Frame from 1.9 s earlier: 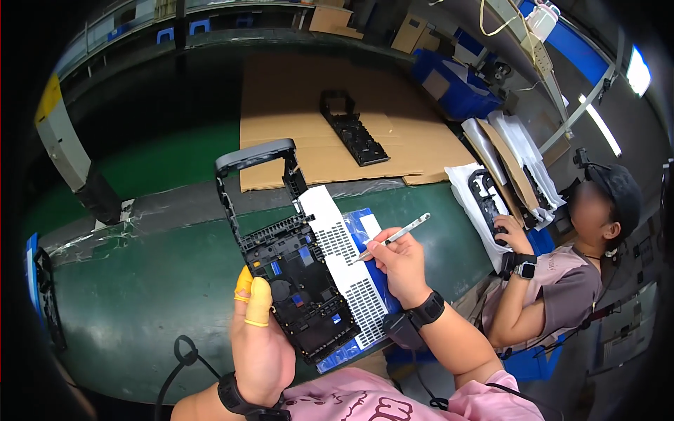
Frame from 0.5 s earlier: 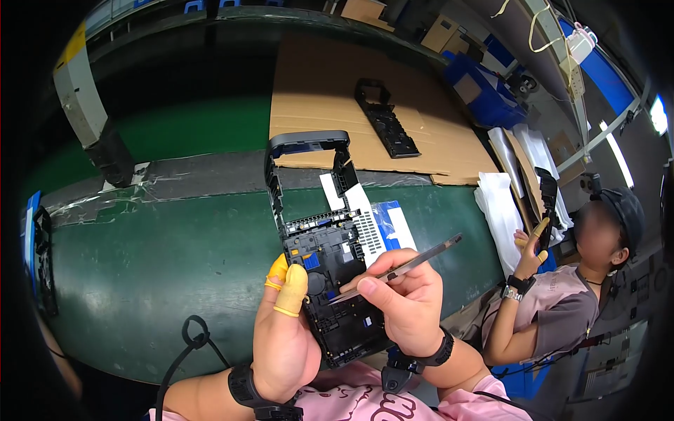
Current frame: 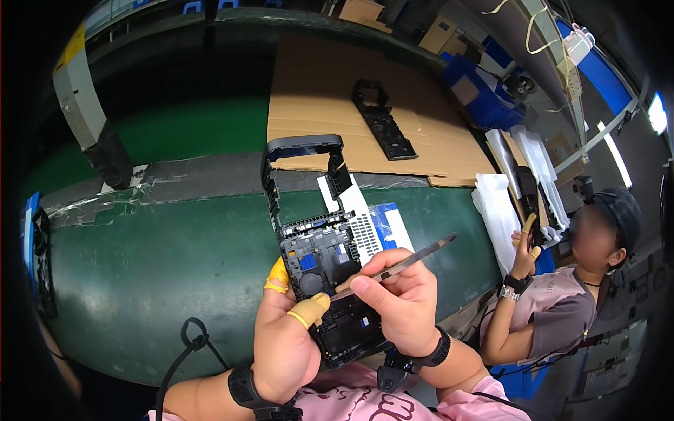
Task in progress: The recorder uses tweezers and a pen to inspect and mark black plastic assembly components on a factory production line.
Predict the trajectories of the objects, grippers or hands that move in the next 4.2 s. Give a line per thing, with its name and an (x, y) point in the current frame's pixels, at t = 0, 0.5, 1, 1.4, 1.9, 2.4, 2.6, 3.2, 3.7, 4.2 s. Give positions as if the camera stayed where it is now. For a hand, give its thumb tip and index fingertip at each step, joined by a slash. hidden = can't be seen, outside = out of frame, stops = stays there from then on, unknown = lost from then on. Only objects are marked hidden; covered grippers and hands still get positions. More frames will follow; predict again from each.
black plastic housing frame: (322, 263) (333, 264) (227, 146) (190, 117) stops
metal tweezers: (395, 269) (438, 248) (389, 241) (395, 259) stops
left hand: (323, 293)/(315, 249) (328, 290)/(322, 247) (208, 113)/(217, 123) outside (282, 413)/(291, 404) (274, 399)/(285, 403) (285, 404)/(287, 402) (277, 417)/(281, 411) (260, 405)/(265, 404) (280, 397)/(286, 395)
right hand: (360, 284)/(368, 267) (448, 241)/(439, 239) (386, 276)/(396, 252) (381, 394)/(373, 392) (319, 409)/(314, 401) (313, 407)/(292, 395) (311, 413)/(286, 402) (299, 415)/(291, 404) (309, 413)/(283, 405) (307, 405)/(291, 393)

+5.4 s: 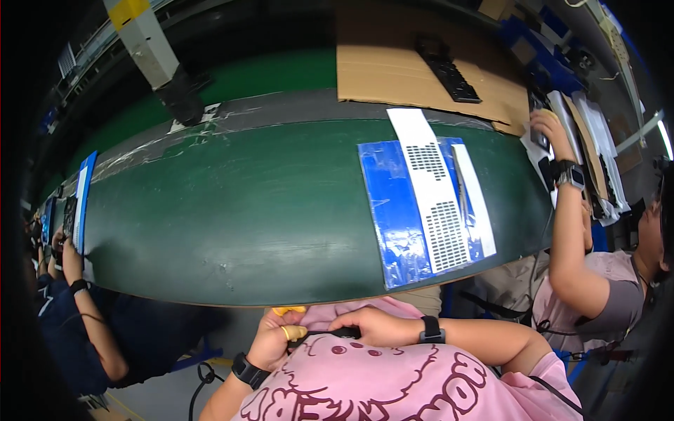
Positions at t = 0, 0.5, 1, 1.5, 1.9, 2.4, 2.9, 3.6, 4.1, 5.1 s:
left hand: (306, 332)/(305, 305) (276, 414)/(309, 394) (278, 401)/(291, 381) (276, 392)/(282, 381) (271, 396)/(273, 388) (284, 394)/(282, 383) (295, 392)/(294, 383) (290, 398)/(293, 388) (286, 395)/(280, 378) (285, 396)/(282, 379)
right hand: (342, 345)/(332, 332) (345, 342)/(344, 336) (338, 354)/(340, 351) (310, 363)/(308, 364) (285, 380)/(282, 371) (291, 391)/(290, 378) (301, 387)/(301, 374) (292, 386)/(298, 376) (288, 381)/(291, 375) (298, 382)/(296, 373)

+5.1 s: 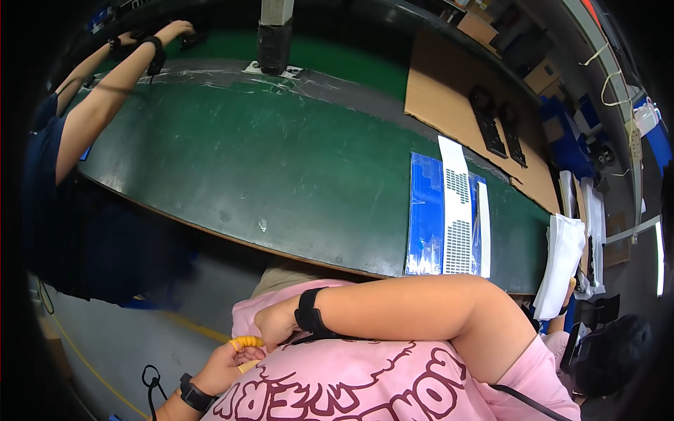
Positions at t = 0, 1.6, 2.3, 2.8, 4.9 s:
left hand: (260, 361)/(260, 344) (289, 343)/(296, 329) (283, 319)/(289, 323) (287, 329)/(288, 326) (449, 190)/(454, 184)
right hand: (277, 351)/(276, 343) (303, 338)/(304, 335) (312, 326)/(312, 327) (330, 322)/(335, 325) unknown

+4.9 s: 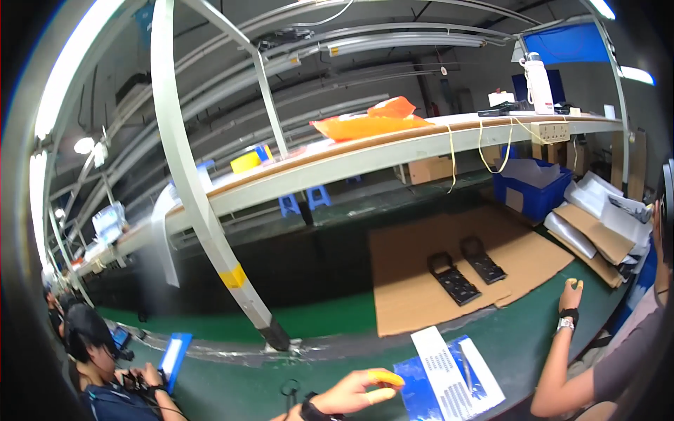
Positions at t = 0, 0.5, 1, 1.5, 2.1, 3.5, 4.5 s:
metal tweezers: (467, 369) (471, 367) (476, 365) (482, 362) (479, 357) (446, 378) (426, 383)
black plastic housing frame: (453, 280) (453, 280) (435, 283) (399, 374) (390, 374) (398, 380) (397, 382)
left hand: (394, 393)/(402, 384) (440, 286)/(431, 295) (419, 274)/(421, 278) (379, 386)/(381, 375) (380, 390)/(379, 377) (385, 390)/(388, 381) (388, 392)/(390, 379)

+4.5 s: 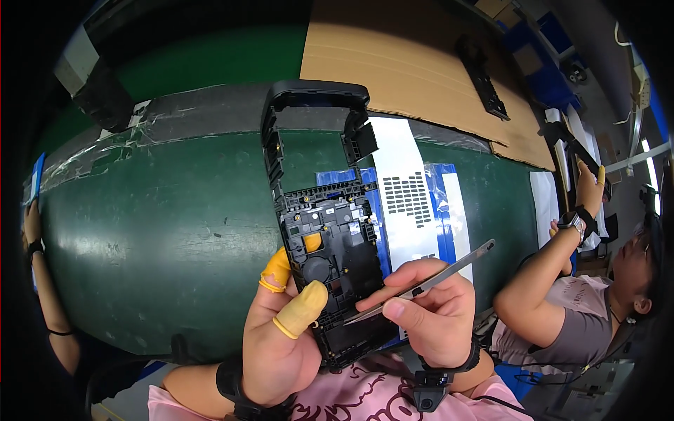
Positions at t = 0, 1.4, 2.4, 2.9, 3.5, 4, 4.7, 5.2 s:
metal tweezers: (421, 286) (427, 287) (466, 251) (474, 257) (419, 281) (416, 278) (414, 275) (416, 272)
left hand: (319, 287)/(319, 234) (349, 320)/(312, 237) (298, 275)/(303, 231) (289, 269)/(305, 230) (300, 278)/(312, 236) (304, 280)/(317, 237) (301, 283)/(314, 236) (315, 293)/(316, 238)
right hand: (392, 308)/(389, 278) (392, 309)/(391, 284) (453, 251)/(452, 242) (469, 256)/(468, 243) (400, 292)/(401, 261) (395, 282)/(398, 258) (394, 279)/(396, 254) (395, 277)/(397, 253)

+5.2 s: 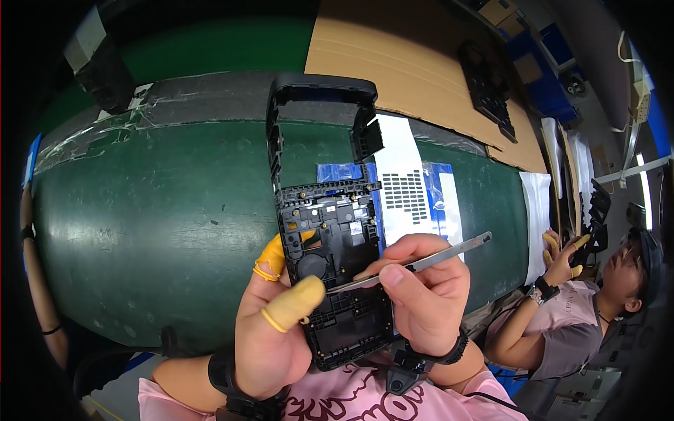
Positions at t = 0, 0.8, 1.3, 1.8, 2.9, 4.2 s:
metal tweezers: (413, 266) (476, 179) (467, 151) (479, 150) (475, 152) (474, 158)
black plastic housing frame: (331, 229) (314, 216) hidden hidden hidden hidden
black plastic housing frame: (479, 82) (479, 82) (479, 82) (479, 82) (473, 74) (309, 162)
left hand: (313, 282)/(315, 228) (304, 282)/(291, 195) (316, 3)/outside (424, 40)/(419, 40) (455, 66)/(441, 61) (255, 112)/(286, 116)
right hand: (392, 270)/(394, 247) (493, 169)/(489, 171) (455, 150)/(449, 150) (480, 143)/(473, 145) (470, 145)/(465, 149) (488, 155)/(481, 153)

